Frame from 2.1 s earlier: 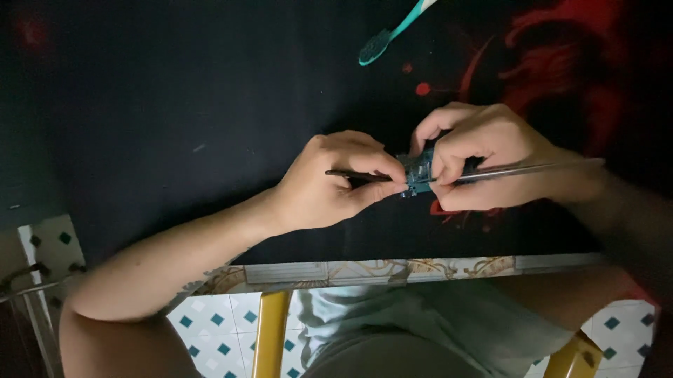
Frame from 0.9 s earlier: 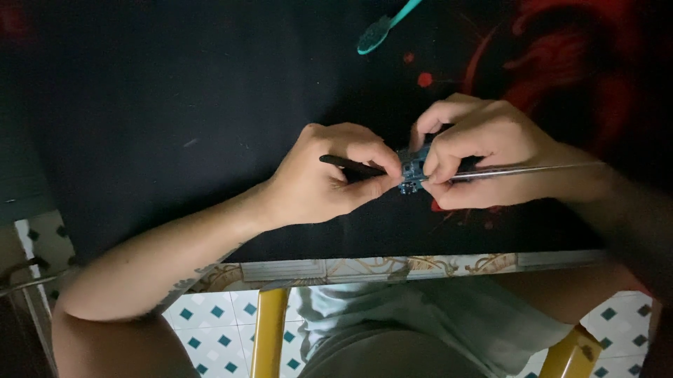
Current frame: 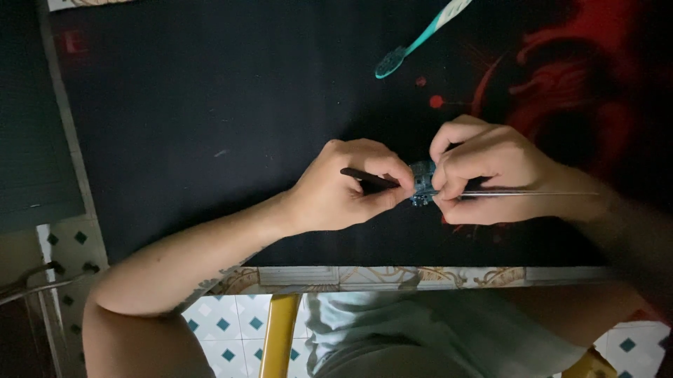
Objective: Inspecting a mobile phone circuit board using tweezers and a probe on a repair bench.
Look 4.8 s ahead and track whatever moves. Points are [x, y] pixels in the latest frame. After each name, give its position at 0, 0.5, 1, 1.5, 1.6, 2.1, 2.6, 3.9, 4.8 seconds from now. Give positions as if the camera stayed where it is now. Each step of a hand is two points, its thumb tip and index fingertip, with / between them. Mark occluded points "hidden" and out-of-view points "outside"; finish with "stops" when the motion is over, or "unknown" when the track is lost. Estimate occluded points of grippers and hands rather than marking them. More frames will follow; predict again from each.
blue phone circuit board: [425, 182] [450, 182] [431, 187] [450, 139] [453, 132] [462, 124] [445, 136] [428, 126] [426, 129]
silver metal tweezers: [513, 193] [550, 161] [472, 192] [533, 142] [511, 146] [501, 176] [567, 150] [537, 200] [534, 200]
thin black probe: [374, 181] [375, 180] [355, 181] [363, 194] [362, 191] [370, 203] [377, 214] [370, 203] [378, 202]
left hand: [414, 189]/[413, 193] [416, 194]/[417, 191] [416, 188]/[410, 180] [415, 194]/[419, 190] [415, 191]/[421, 189] [415, 197]/[434, 188] [420, 207]/[433, 205] [412, 192]/[426, 195] [413, 191]/[427, 195]
right hand: [434, 213]/[451, 207] [448, 182]/[445, 170] [446, 200]/[431, 179] [497, 152]/[465, 138] [507, 151]/[460, 147] [448, 174]/[452, 152] [534, 148]/[483, 131] [454, 194]/[471, 192] [453, 198]/[470, 198]

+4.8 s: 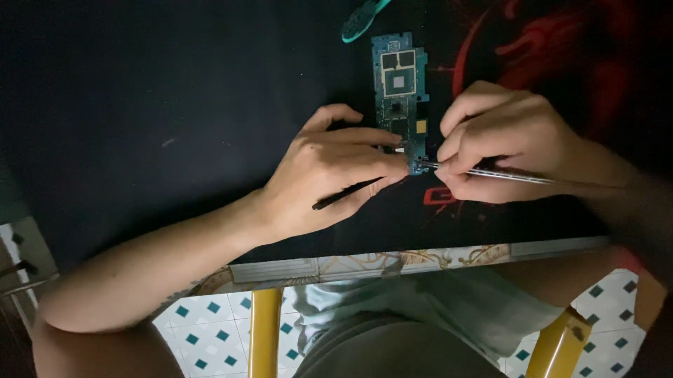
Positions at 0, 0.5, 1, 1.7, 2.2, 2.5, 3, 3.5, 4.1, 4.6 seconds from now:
silver metal tweezers: [520, 177] [509, 214] [515, 206] [511, 210] [527, 182] [526, 184] [523, 183] [518, 210] [516, 214] [523, 189]
right hand: [433, 179]/[452, 178] [428, 181]/[458, 190] [427, 176]/[457, 186] [429, 176]/[458, 187] [433, 173]/[459, 172] [434, 176]/[454, 178] [429, 179]/[451, 182] [426, 187]/[457, 194] [425, 183]/[460, 192] [430, 172]/[457, 182]

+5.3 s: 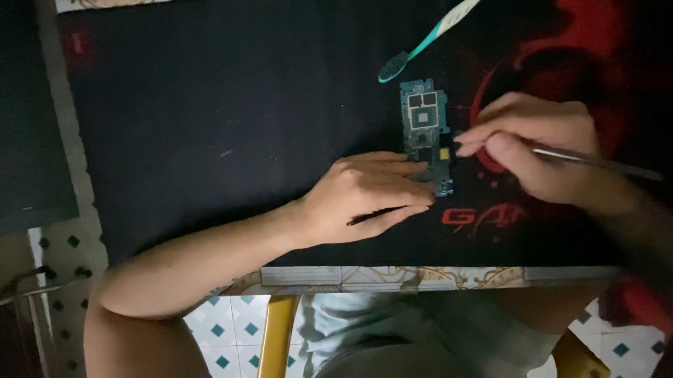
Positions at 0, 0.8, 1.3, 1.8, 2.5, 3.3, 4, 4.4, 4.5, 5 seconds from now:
blue phone circuit board: [426, 136] [431, 146] [420, 152] [442, 185] [455, 183] [424, 172] [439, 172] stops
silver metal tweezers: [563, 155] [538, 147] [452, 193] [501, 187] [551, 162] [493, 193] [548, 171] [561, 167] [565, 168] [549, 186]
thin black probe: [379, 214] [372, 199] [331, 172] [376, 191] [385, 234] [371, 221] [385, 205] stops
left hand: [421, 208]/[431, 209] [420, 190]/[433, 184] [396, 140]/[401, 134] [428, 182]/[433, 171] [421, 214]/[435, 212] [419, 209]/[436, 208] [434, 205]/[439, 193] [432, 205]/[429, 196] stops
right hand: [483, 141]/[461, 139] [499, 119]/[479, 103] [411, 187]/[418, 156] [454, 198]/[440, 170] [479, 193]/[476, 165] [438, 196]/[443, 184] [487, 149]/[460, 138] [480, 166]/[474, 168] [479, 176]/[477, 173] [478, 195]/[479, 195]

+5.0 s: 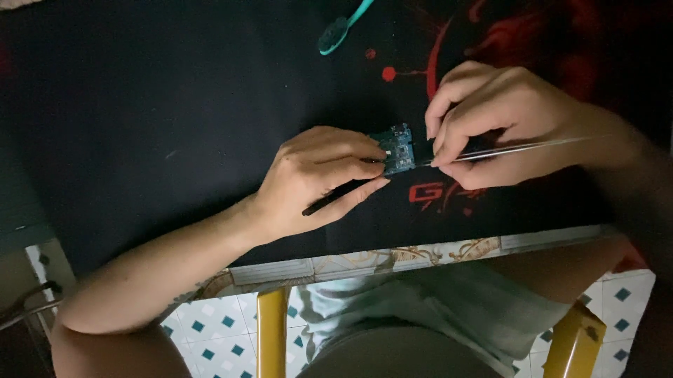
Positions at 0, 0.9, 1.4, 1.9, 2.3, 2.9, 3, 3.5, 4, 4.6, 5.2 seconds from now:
blue phone circuit board: [391, 149] [391, 149] [394, 149] [394, 148] [392, 157] [404, 158] [404, 154] stops
silver metal tweezers: [510, 149] [509, 145] [510, 148] [508, 143] [511, 120] [518, 117] [515, 120] [512, 121] stops
thin black probe: [339, 193] [338, 193] [339, 193] [337, 194] [330, 197] [346, 160] stops
left hand: [384, 184]/[381, 176] [385, 185]/[381, 176] [385, 187]/[382, 178] [385, 185]/[382, 179] [386, 185]/[386, 178] [399, 158]/[395, 164] [399, 159]/[394, 167] [393, 158]/[392, 161] stops
right hand: [438, 168]/[438, 168] [438, 171]/[442, 168] [438, 168]/[447, 169] [443, 163]/[459, 170] [433, 150]/[436, 136] [433, 154]/[450, 148] [432, 156]/[446, 150] [428, 154]/[443, 150] stops

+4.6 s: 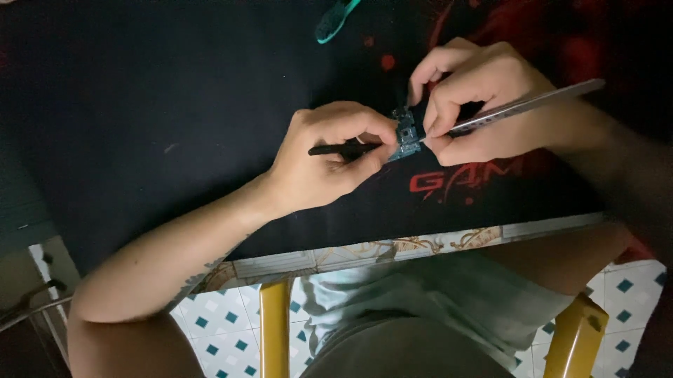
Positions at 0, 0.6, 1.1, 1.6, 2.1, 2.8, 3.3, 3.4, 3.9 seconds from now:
left hand: [394, 145]/[392, 148] [395, 146]/[394, 147] [391, 146]/[393, 152] [391, 150]/[394, 153] [393, 147]/[391, 154] [396, 145]/[395, 133] [394, 144]/[393, 135] stops

